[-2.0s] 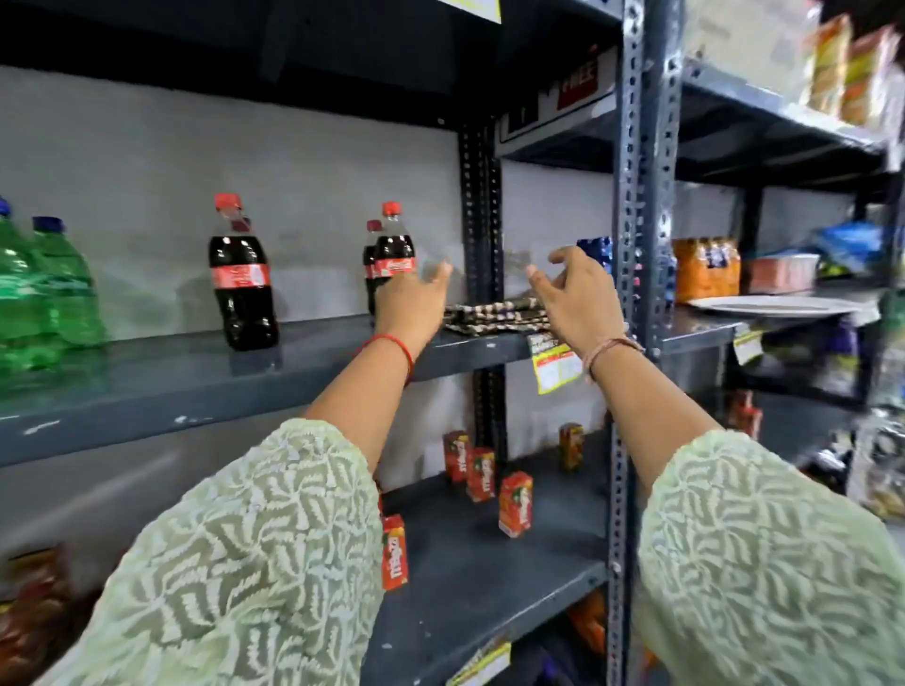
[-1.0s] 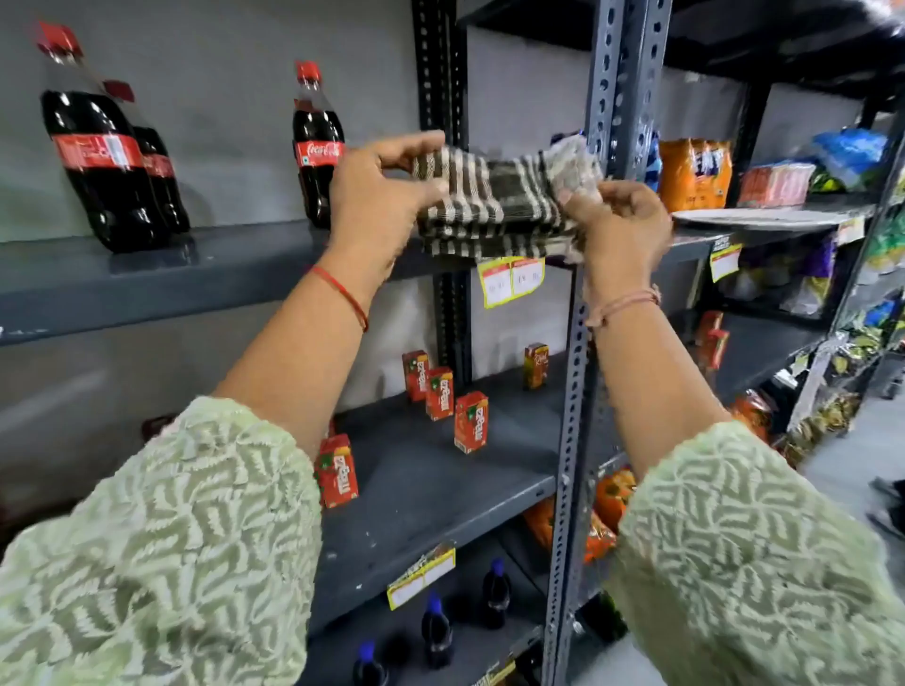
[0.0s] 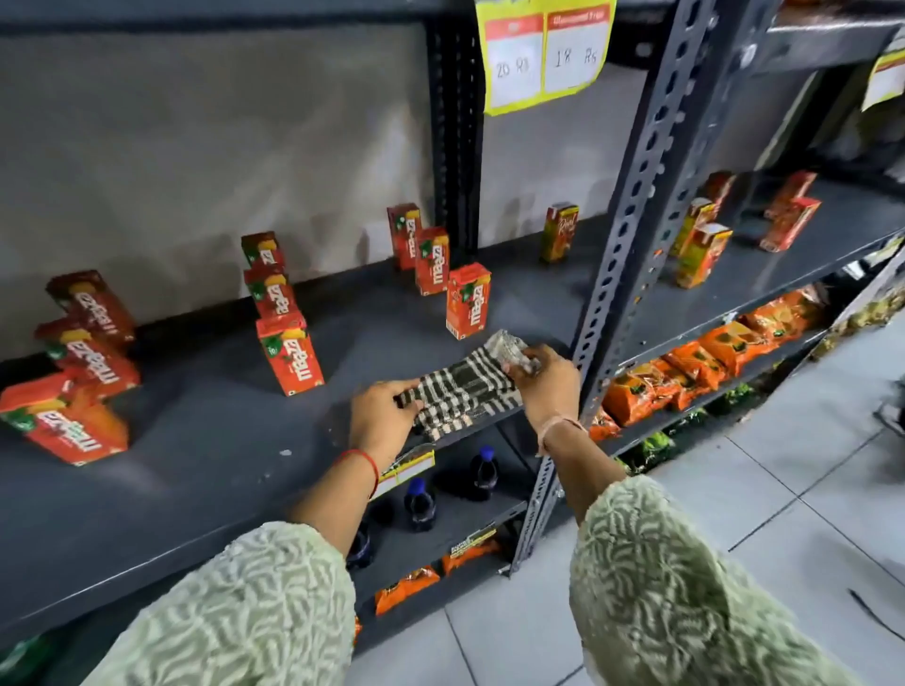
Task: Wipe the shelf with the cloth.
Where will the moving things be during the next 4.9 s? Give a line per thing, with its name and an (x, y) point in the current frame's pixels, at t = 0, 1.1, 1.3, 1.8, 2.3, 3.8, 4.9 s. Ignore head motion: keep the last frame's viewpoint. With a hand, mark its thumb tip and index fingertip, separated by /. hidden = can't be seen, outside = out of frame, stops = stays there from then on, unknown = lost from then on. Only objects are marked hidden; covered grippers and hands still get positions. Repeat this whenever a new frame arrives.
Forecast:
black and white checkered cloth: (464, 388) (412, 407) (376, 439) (174, 529) outside outside outside
left hand: (422, 398)/(417, 379) (5, 619)/outside outside outside outside outside outside
right hand: (507, 364)/(520, 360) (362, 401)/(410, 355) (331, 434)/(362, 384) (130, 515)/(148, 484) outside outside outside

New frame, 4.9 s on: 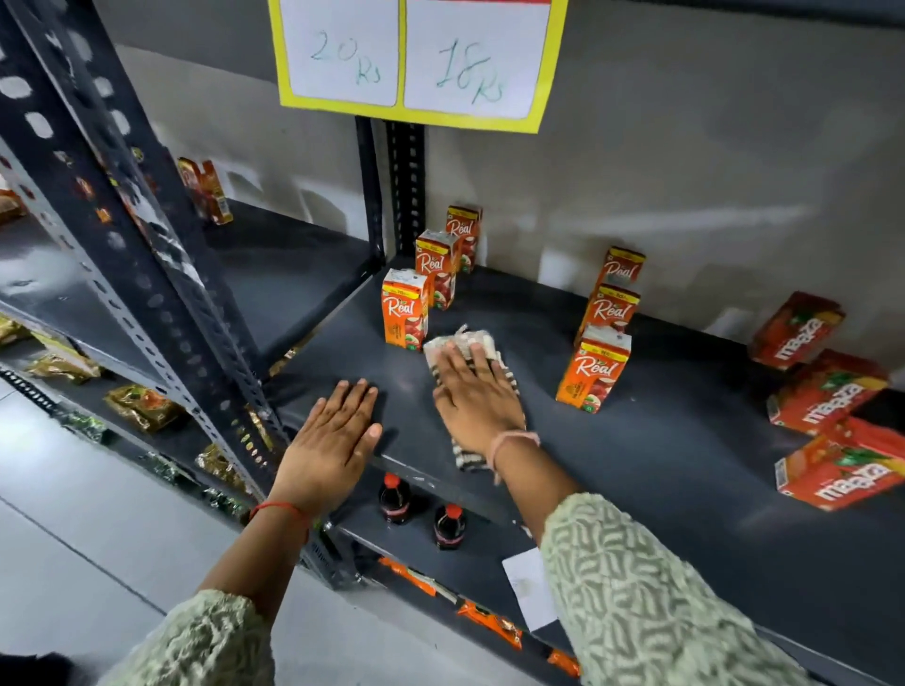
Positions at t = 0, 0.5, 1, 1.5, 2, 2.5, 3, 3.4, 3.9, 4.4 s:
black and white checkered cloth: (471, 393) (520, 320) (482, 492) (646, 414) (697, 402) (835, 640) (852, 470) (888, 449) outside outside
left hand: (383, 430)/(369, 378) (375, 421)/(366, 386) (400, 437)/(382, 386) (554, 475)/(530, 442) (550, 474)/(528, 435) (667, 573)/(624, 488) (815, 597)/(756, 529) (802, 588)/(754, 525) (829, 606)/(743, 526) outside/(889, 622)
right hand: (441, 384)/(440, 342) (508, 303)/(526, 283) (463, 490)/(446, 432) (632, 397)/(639, 358) (689, 392)/(730, 376) (825, 606)/(836, 555) (833, 445)/(835, 399) (883, 427)/(893, 398) outside outside

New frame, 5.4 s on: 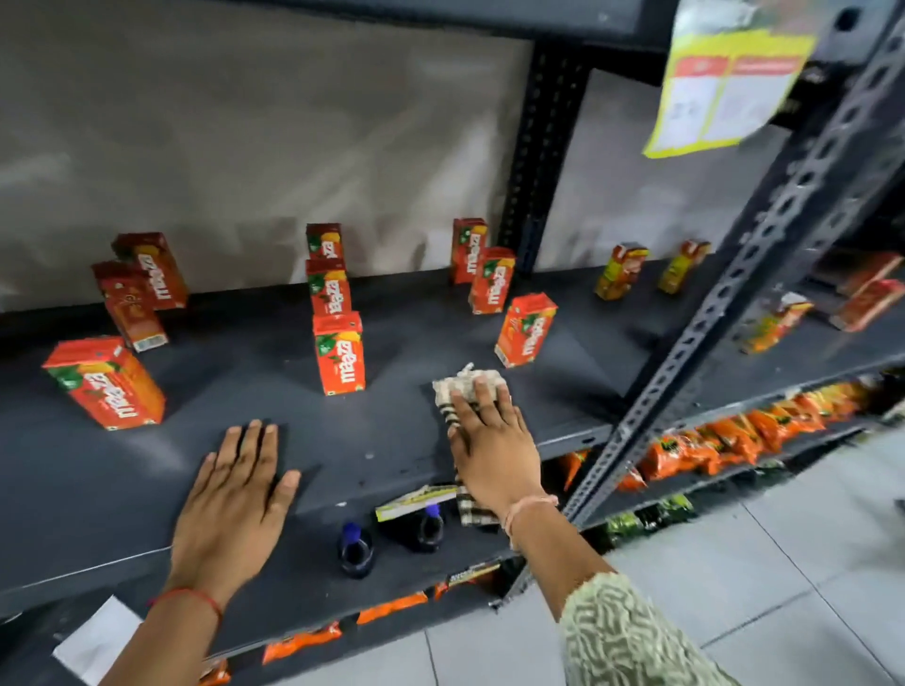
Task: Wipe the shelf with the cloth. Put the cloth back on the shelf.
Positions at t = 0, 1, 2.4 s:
black and white checkered cloth: (471, 438) (546, 431) outside
right hand: (456, 424)/(455, 385) (545, 403)/(554, 391) outside

